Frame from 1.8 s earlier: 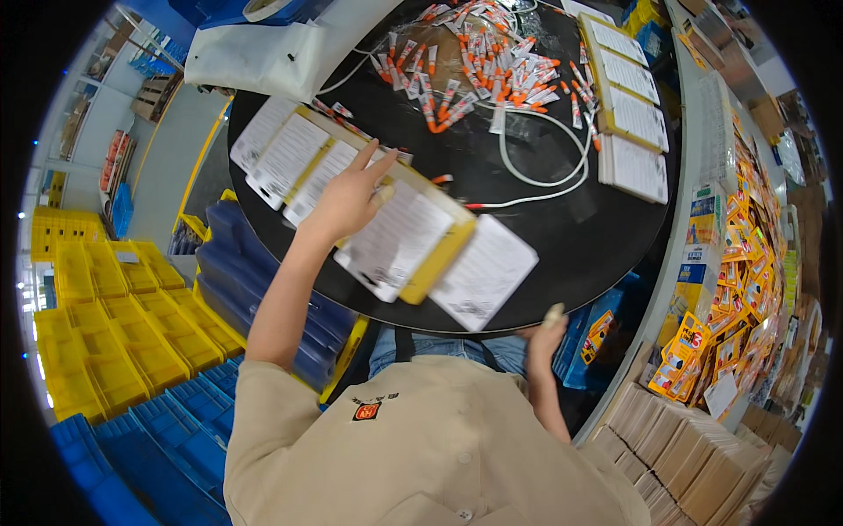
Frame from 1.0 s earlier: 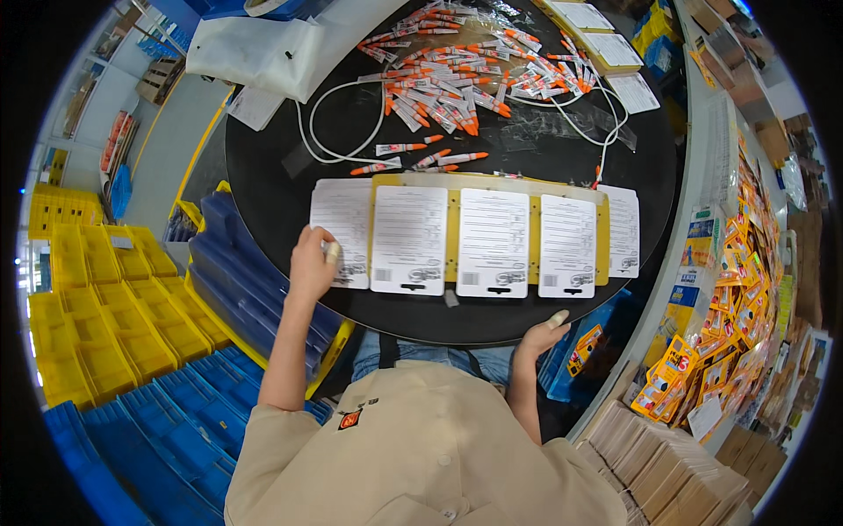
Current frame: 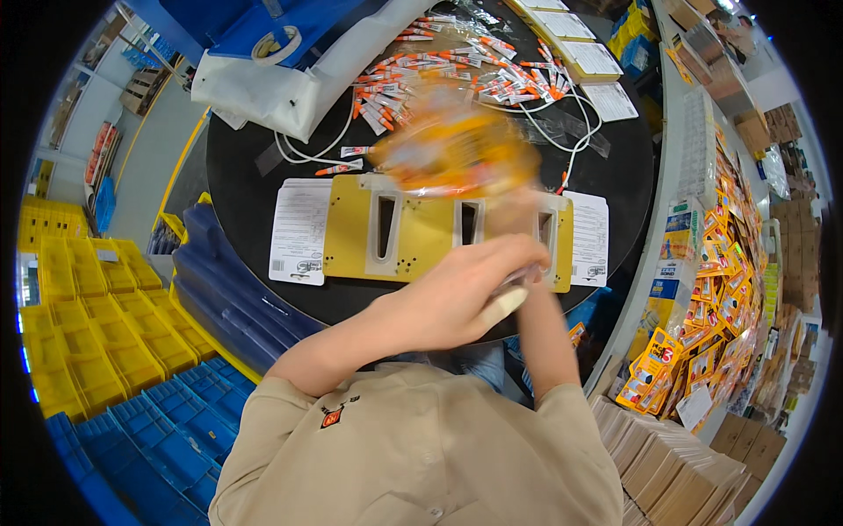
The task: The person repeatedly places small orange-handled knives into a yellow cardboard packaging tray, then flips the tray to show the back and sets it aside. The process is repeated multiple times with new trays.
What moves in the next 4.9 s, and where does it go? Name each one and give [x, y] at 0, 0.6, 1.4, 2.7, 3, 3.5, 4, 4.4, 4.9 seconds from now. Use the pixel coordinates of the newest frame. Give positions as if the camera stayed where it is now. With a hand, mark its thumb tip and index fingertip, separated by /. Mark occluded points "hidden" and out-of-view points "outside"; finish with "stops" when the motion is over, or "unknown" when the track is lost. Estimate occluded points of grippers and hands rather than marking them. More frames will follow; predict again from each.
clear plastic blister shells: [524, 276] [540, 245] [441, 226] hidden hidden hidden hidden hidden hidden
white printed backing card: hidden hidden hidden [303, 224] [303, 224] [297, 223] [369, 236] stops
white printed backing card: hidden hidden hidden [598, 235] [609, 235] [455, 242] [451, 246] [455, 248] [364, 221]
white printed backing card: hidden hidden hidden hidden hidden [487, 204] [541, 248] [528, 246] [528, 246]
left hand: [517, 287]/[524, 264] [547, 240]/[525, 223] [456, 225]/[438, 219] [374, 237]/[393, 220] [357, 236]/[367, 204] [282, 223]/[266, 195] [382, 246]/[378, 211] [438, 264]/[439, 219] [227, 223]/[218, 213]
right hand: [497, 194]/[506, 169] [515, 97]/[521, 85] [441, 157]/[444, 146] [606, 235]/[615, 235] [624, 231]/[636, 233] [502, 216]/[514, 216] [557, 246]/[569, 220] [604, 217]/[617, 206] [588, 292]/[578, 295]

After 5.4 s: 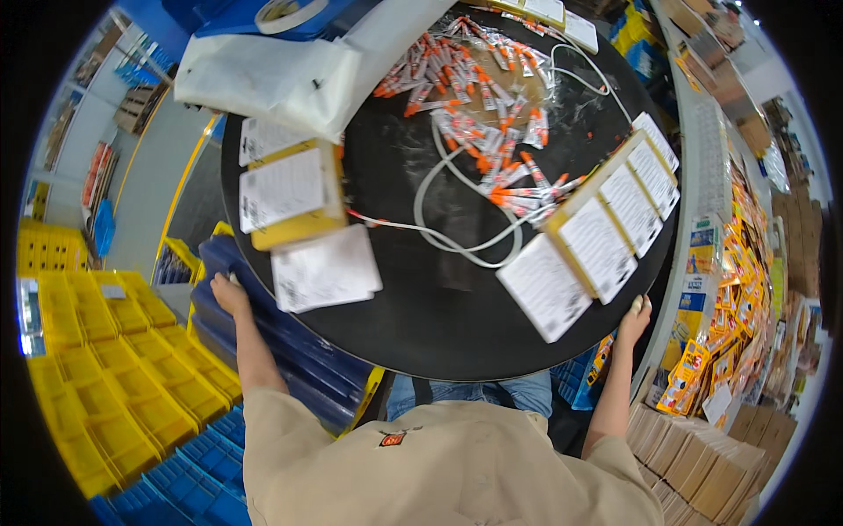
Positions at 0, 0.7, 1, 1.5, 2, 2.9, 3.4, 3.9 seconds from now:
round black turntable: [454, 164] [462, 161] [473, 161] stops
white-backed sealed blister pack: [653, 175] [653, 175] [542, 277] [474, 227] hidden hidden hidden hidden
white-backed sealed blister pack: [631, 208] [631, 208] [631, 208] [443, 219] hidden hidden hidden hidden
white-backed sealed blister pack: [597, 247] [597, 247] [597, 247] [415, 216] hidden hidden hidden hidden
clear plastic blister shells: hidden [228, 292] [286, 266] [576, 318] [585, 276] [517, 260] [462, 258] hidden
left hand: [231, 273]/[224, 277] [218, 278]/[208, 272] [268, 255]/[267, 240] [586, 325]/[596, 296] [598, 283]/[577, 260] [530, 258]/[490, 237] [483, 255]/[465, 235] [432, 221]/[410, 204]
right hand: [640, 295]/[646, 293] [579, 336]/[600, 332] [560, 320]/[558, 295] [517, 246]/[516, 230] [649, 140]/[651, 129] [583, 262]/[596, 228] [553, 203]/[553, 181] [533, 211]/[529, 200]

